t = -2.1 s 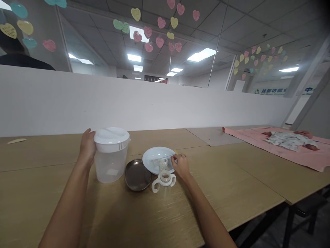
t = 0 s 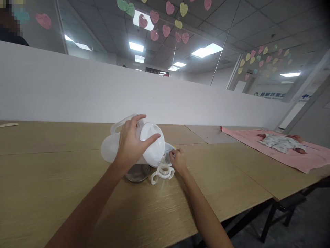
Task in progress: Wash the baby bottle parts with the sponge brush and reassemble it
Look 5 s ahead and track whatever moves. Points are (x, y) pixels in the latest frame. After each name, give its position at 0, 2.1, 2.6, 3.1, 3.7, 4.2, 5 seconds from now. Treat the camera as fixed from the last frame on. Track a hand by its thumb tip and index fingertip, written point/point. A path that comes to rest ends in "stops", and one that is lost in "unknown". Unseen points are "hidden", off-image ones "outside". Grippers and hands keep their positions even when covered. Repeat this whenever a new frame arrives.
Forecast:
translucent lidded pitcher: (133, 145) (109, 144) stops
yellow sponge brush with green handle: hidden hidden (182, 171) (178, 153) (184, 145) (170, 141) (160, 146)
bottle straw with white weight and disc: hidden hidden hidden hidden hidden (155, 143) (151, 137)
left hand: (157, 136)/(146, 118) (86, 123)/(85, 125) (80, 115)/(75, 118) (165, 158)/(168, 159) (162, 154)/(163, 157) (158, 141)/(159, 142) (151, 133)/(153, 130)
right hand: (171, 153)/(170, 156) (171, 153)/(170, 156) (180, 158)/(181, 161) (175, 158)/(179, 160) (186, 152)/(185, 153) (177, 153)/(173, 146) (172, 152)/(166, 146)

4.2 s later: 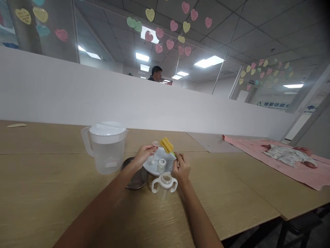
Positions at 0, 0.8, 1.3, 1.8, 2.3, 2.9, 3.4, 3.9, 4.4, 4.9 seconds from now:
yellow sponge brush with green handle: (170, 148) (160, 152) (168, 147) (168, 154) (164, 156) (165, 149) (163, 153) (167, 148) (170, 148) (174, 140)
bottle straw with white weight and disc: (155, 149) (150, 142) (129, 165) (130, 178) stops
clear plastic bottle cap: hidden hidden (153, 160) (153, 160) (154, 162) (148, 142) (154, 149) (146, 147) (136, 163) (136, 163)
left hand: (158, 148)/(159, 148) (151, 139)/(153, 136) (138, 153)/(139, 151) (140, 159)/(139, 164) (152, 165)/(152, 167) (149, 145)/(147, 128) (157, 148)/(154, 139) (144, 153)/(146, 144) (137, 165)/(138, 159) (160, 165)/(159, 169)
right hand: (177, 160)/(173, 153) (172, 159)/(165, 153) (176, 158)/(173, 152) (177, 163)/(173, 157) (175, 162)/(170, 158) (177, 156)/(174, 152) (176, 158)/(172, 156) (180, 156)/(177, 153) (182, 157)/(179, 153) (182, 156)/(180, 149)

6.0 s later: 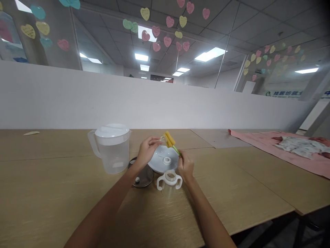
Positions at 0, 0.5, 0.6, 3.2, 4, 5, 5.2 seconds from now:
yellow sponge brush with green handle: (172, 143) (172, 146) (167, 156) (176, 149) stops
clear silicone nipple: (162, 140) (147, 147) (143, 159) hidden hidden (144, 170) (144, 170)
white screw collar ring: (167, 161) (167, 161) (167, 161) (165, 161) (163, 161) (170, 146) (170, 146)
left hand: (160, 141)/(160, 140) (150, 145)/(149, 146) (147, 153)/(143, 156) (168, 166)/(166, 166) (164, 161)/(161, 164) (169, 148)/(170, 149) (169, 148)/(170, 149)
right hand: (182, 158)/(178, 151) (184, 158)/(179, 154) (181, 160)/(178, 158) (188, 156)/(184, 153) (190, 155)/(186, 152) (190, 156)/(185, 158) (189, 156)/(185, 158)

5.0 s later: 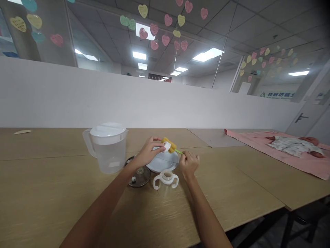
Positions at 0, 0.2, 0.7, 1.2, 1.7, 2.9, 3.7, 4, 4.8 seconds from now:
yellow sponge brush with green handle: (173, 147) (173, 147) (170, 155) (173, 150) (173, 153) (174, 145) (173, 146) (188, 140) (176, 140)
clear baby bottle with white handles: (166, 180) (166, 180) (166, 180) (166, 180) (166, 180) (166, 180) (166, 180) (166, 180) (157, 146)
white screw collar ring: (167, 146) (167, 146) (159, 142) (163, 144) (162, 148) hidden (140, 171) stops
left hand: (165, 148)/(167, 149) (165, 148)/(167, 148) (158, 145)/(159, 145) (160, 148)/(162, 148) (162, 154)/(161, 143) unknown
right hand: (186, 156)/(182, 157) (186, 156)/(182, 158) (185, 158)/(182, 161) (186, 156)/(182, 160) (184, 159)/(181, 161) (185, 155)/(182, 154) (184, 155)/(181, 155) (192, 153)/(190, 147) (186, 153)/(181, 150)

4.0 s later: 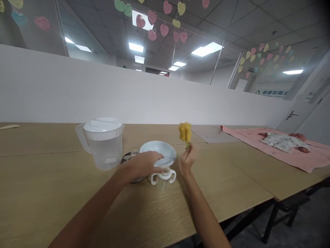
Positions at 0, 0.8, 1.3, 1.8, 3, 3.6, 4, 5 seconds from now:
yellow sponge brush with green handle: (186, 136) (174, 136) (166, 145) (165, 148) hidden (172, 146) stops
clear baby bottle with white handles: (164, 176) (154, 142) (145, 141) (149, 141) (170, 173) (165, 175) (162, 175) (162, 175)
left hand: (161, 170)/(163, 160) (159, 148)/(158, 134) (149, 146)/(154, 136) (153, 146)/(160, 144) (176, 179)/(179, 164) (168, 184)/(171, 171) (148, 150)/(147, 150) (131, 159)/(131, 160)
right hand: (190, 149)/(188, 143) (184, 149)/(179, 146) (181, 148)/(180, 158) (182, 149)/(181, 157) unknown

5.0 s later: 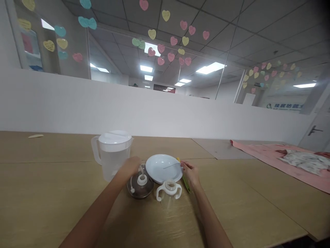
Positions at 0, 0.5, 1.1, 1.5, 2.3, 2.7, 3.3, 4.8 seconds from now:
clear silicone nipple: (141, 168) (149, 158) (162, 164) (163, 164) (163, 165) (163, 164) (163, 164) (171, 162)
left hand: (138, 172)/(139, 173) (145, 160)/(145, 165) (163, 164)/(164, 168) (163, 164)/(164, 169) (163, 165)/(163, 169) (162, 165)/(164, 169) (163, 164)/(165, 167) (170, 162)/(172, 167)
right hand: (182, 163)/(180, 164) (183, 161)/(179, 164) (183, 163)/(179, 165) (194, 165)/(187, 166) (193, 166)/(187, 169) (195, 164)/(188, 166) (186, 158)/(180, 163) (174, 161)/(170, 156)

